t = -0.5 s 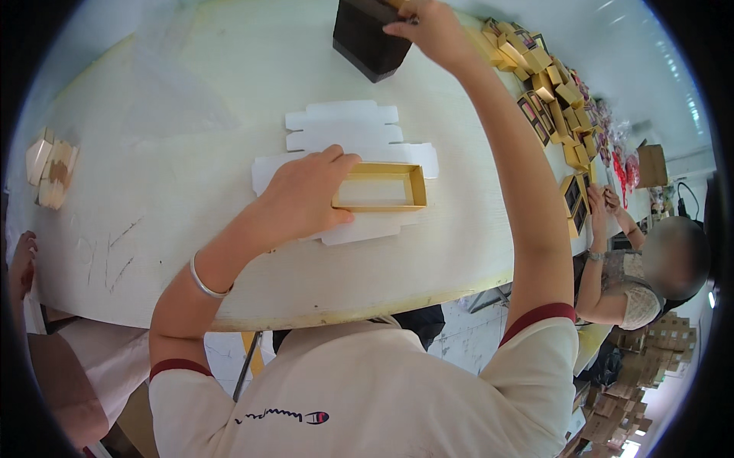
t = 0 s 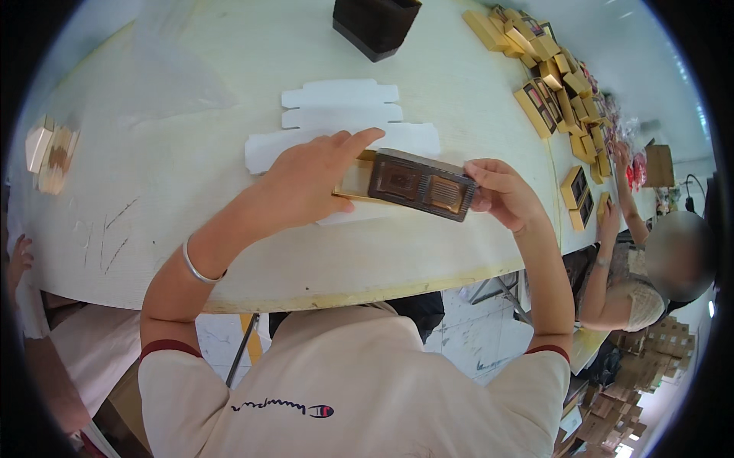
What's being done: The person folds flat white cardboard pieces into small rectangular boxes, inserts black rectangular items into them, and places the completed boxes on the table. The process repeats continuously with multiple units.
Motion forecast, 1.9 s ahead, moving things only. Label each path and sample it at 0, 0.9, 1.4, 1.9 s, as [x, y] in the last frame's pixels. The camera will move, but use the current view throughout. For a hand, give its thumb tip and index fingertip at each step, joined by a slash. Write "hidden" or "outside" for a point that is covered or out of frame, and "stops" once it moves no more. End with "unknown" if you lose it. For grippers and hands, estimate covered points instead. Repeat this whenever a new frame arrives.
gold rectangular cardboard box: [360, 181] [379, 203] hidden hidden
black plastic insert tray: [421, 184] [386, 182] [376, 183] [371, 179]
left hand: [347, 204]/[374, 140] [344, 208]/[379, 151] [388, 228]/[389, 153] [365, 208]/[385, 152]
right hand: [468, 158]/[456, 174] [416, 221]/[413, 179] [426, 203]/[403, 181] [402, 221]/[403, 175]

